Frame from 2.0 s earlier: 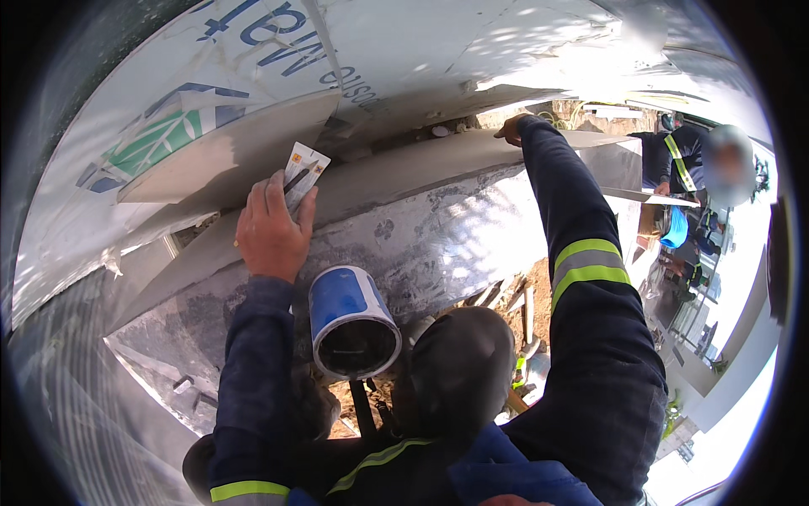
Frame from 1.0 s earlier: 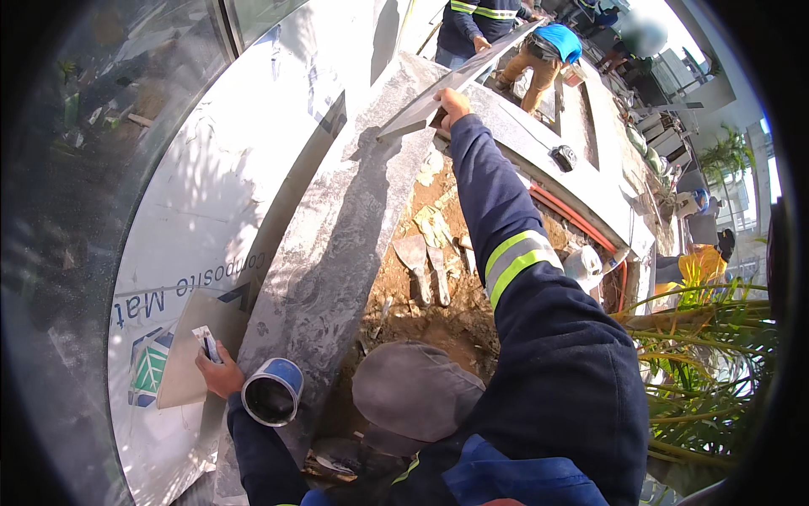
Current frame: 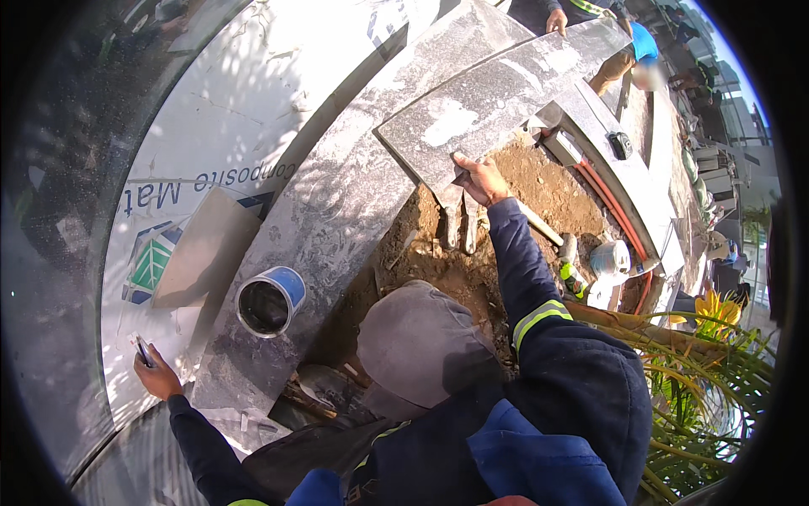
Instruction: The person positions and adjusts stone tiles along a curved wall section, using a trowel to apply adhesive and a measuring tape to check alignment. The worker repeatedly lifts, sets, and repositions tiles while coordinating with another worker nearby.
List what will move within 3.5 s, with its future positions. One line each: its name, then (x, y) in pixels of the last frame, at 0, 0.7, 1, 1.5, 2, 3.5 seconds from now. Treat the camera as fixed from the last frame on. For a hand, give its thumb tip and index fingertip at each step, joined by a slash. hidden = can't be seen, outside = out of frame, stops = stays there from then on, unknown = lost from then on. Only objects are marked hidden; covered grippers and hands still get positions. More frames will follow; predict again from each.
small white card packet with pen: (143, 350) (164, 318) (193, 305) (206, 298) stops
long gray stone tile: (506, 99) (467, 140) (444, 154) stops
left hand: (149, 347)/(138, 355) (173, 320)/(159, 321) (201, 308)/(187, 309) (214, 299)/(200, 302) stops
right hand: (458, 157)/(461, 154) (402, 243)/(416, 260) (411, 98)/(421, 89) (353, 90)/(370, 86) (374, 85)/(373, 83) (377, 84)/(378, 81)

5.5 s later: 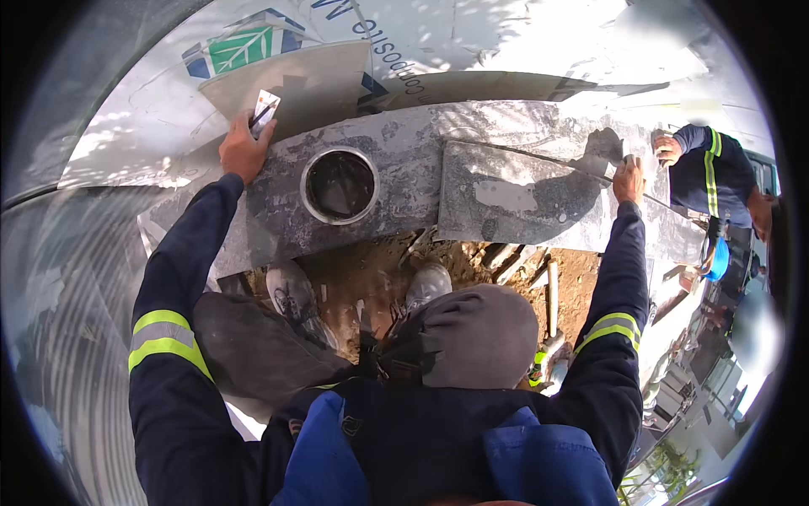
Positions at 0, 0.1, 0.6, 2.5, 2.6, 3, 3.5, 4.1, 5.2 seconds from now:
small white card packet with pen: (263, 113) (235, 109) (220, 102) hidden hidden outside (305, 445) (310, 432) hidden
blue and white metal can: (339, 186) (339, 186) (339, 186) (214, 259) (179, 321) (265, 446) (251, 434) stops
round can lid: hidden (587, 113) (335, 178) (208, 240) (171, 308) (209, 388) (248, 446) stops
triangular tile offcut: hidden hidden hidden (197, 311) (197, 311) (197, 311) (197, 311) (197, 311) (180, 277)
left hand: (267, 124)/(248, 116) (247, 118)/(224, 114) (230, 119)/(205, 114) unknown
right hand: (621, 160)/(622, 158) (587, 131)/(591, 129) (366, 217)/(360, 213) (226, 258)/(167, 266) (191, 318)/(149, 335) (270, 433)/(264, 455) (174, 365)/(146, 370) (181, 219)/(153, 209) (583, 209)/(594, 198)

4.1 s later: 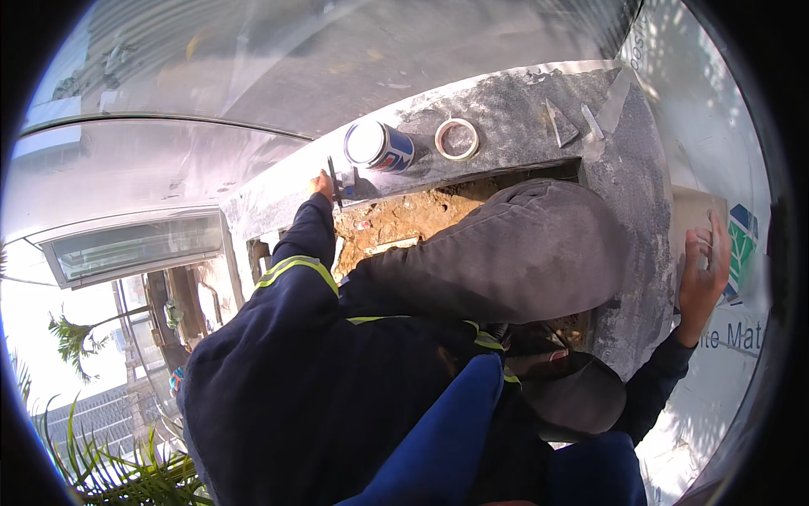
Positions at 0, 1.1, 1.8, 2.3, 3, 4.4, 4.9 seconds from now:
long gray stone tile: (561, 462) (561, 462) (561, 462) (535, 451) (552, 461) (546, 475) (553, 471)
triangular tile offcut: (560, 125) (600, 123) hidden hidden hidden hidden hidden
small pale utility blade: (592, 123) hidden hidden (563, 248) hidden hidden hidden
left hand: (320, 171)/(330, 179) (596, 140)/(598, 109) (552, 134)/(558, 106) (549, 229)/(563, 234) (617, 336)/(623, 322) (618, 366)/(625, 352) (607, 395)/(616, 365)
right hand: (696, 234)/(713, 213) (548, 474)/(549, 480) (595, 443)/(601, 448) outside (498, 501)/(490, 495) (541, 458)/(544, 455) (534, 467)/(530, 459)

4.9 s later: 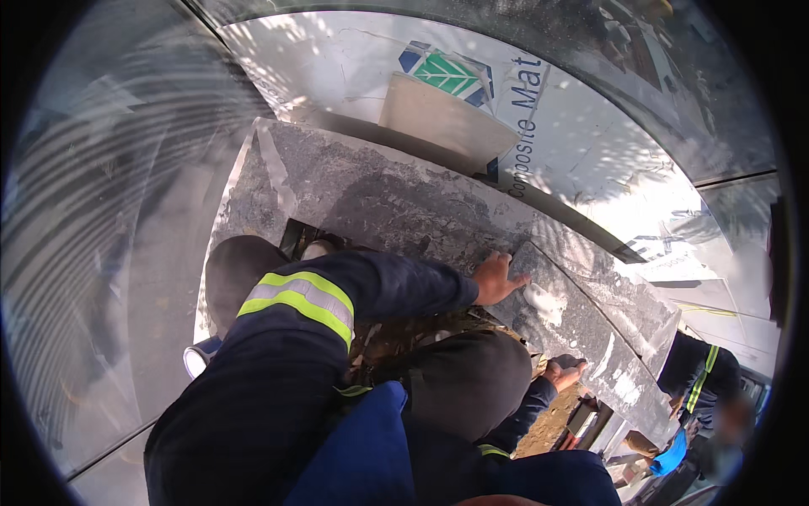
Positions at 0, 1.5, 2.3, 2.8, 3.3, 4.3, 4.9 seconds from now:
long gray stone tile: (594, 342) (463, 242) (445, 238) (447, 232) (417, 215) (530, 266) (529, 258)
left hand: (521, 278)/(500, 256) (291, 140)/(285, 161) (292, 147)/(268, 170) (295, 143)/(273, 170) (285, 143)/(276, 164) (259, 156)/(259, 161) (270, 131)/(269, 140)
right hand: (583, 359)/(571, 363) (531, 308)/(517, 312) (518, 297)/(509, 303) (453, 256)/(468, 212) (393, 235)/(394, 182) (375, 215)/(382, 182) (538, 404)/(539, 412)

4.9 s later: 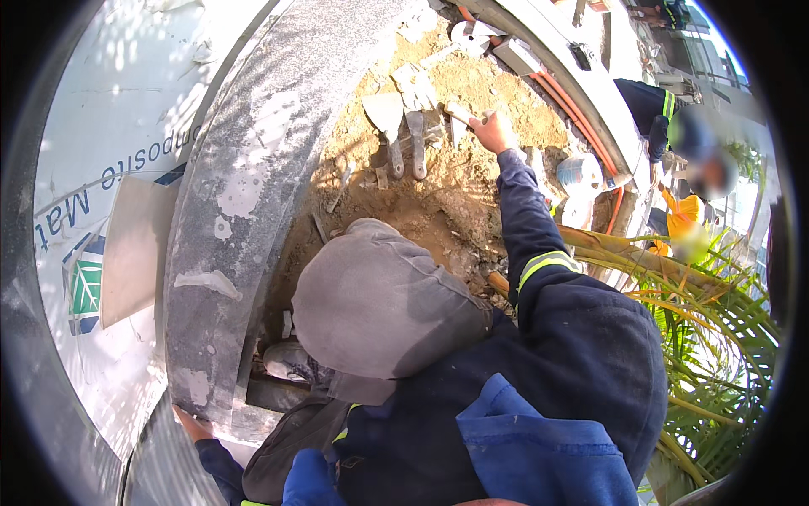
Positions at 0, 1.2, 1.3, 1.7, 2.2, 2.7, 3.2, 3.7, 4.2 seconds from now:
long gray stone tile: (253, 171) (253, 171) (253, 171) (253, 171) (251, 187) (265, 174) (261, 195) (203, 294) (203, 294)
large beige tile: (134, 250) (134, 250) (134, 250) (134, 250) (134, 250) (134, 250) (134, 250) (135, 238) (143, 275)
small putty knife: (456, 129) (442, 127) (421, 126) (397, 149) (339, 178) (334, 166) (364, 141) (107, 197) (141, 190)
right hand: (479, 117)/(491, 115) (438, 120)/(433, 118) (428, 121)/(423, 112) (402, 147)/(396, 137) (327, 172)/(331, 160) (314, 172)/(329, 165) (350, 141)/(356, 126) (126, 213)/(110, 206) (147, 189)/(129, 186)

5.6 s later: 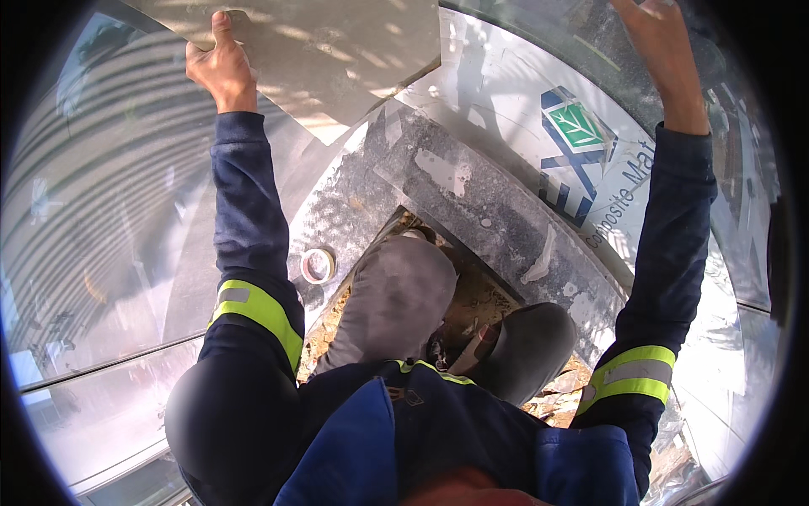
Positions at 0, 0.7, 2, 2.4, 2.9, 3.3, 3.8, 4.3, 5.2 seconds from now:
large beige tile: (322, 51) (245, 9) (438, 88) stops
small putty knife: hidden (584, 151) (627, 374) (605, 397) (602, 375) (599, 366) (590, 362) (596, 383) (652, 372)
left hand: (229, 14)/(227, 18) (224, 70)/(227, 77) (497, 172)/(500, 161) (577, 249)/(593, 240) (545, 214)/(547, 201) (553, 215)/(563, 208) (547, 213)/(556, 206) (562, 210)/(575, 208) (514, 179)/(526, 173)

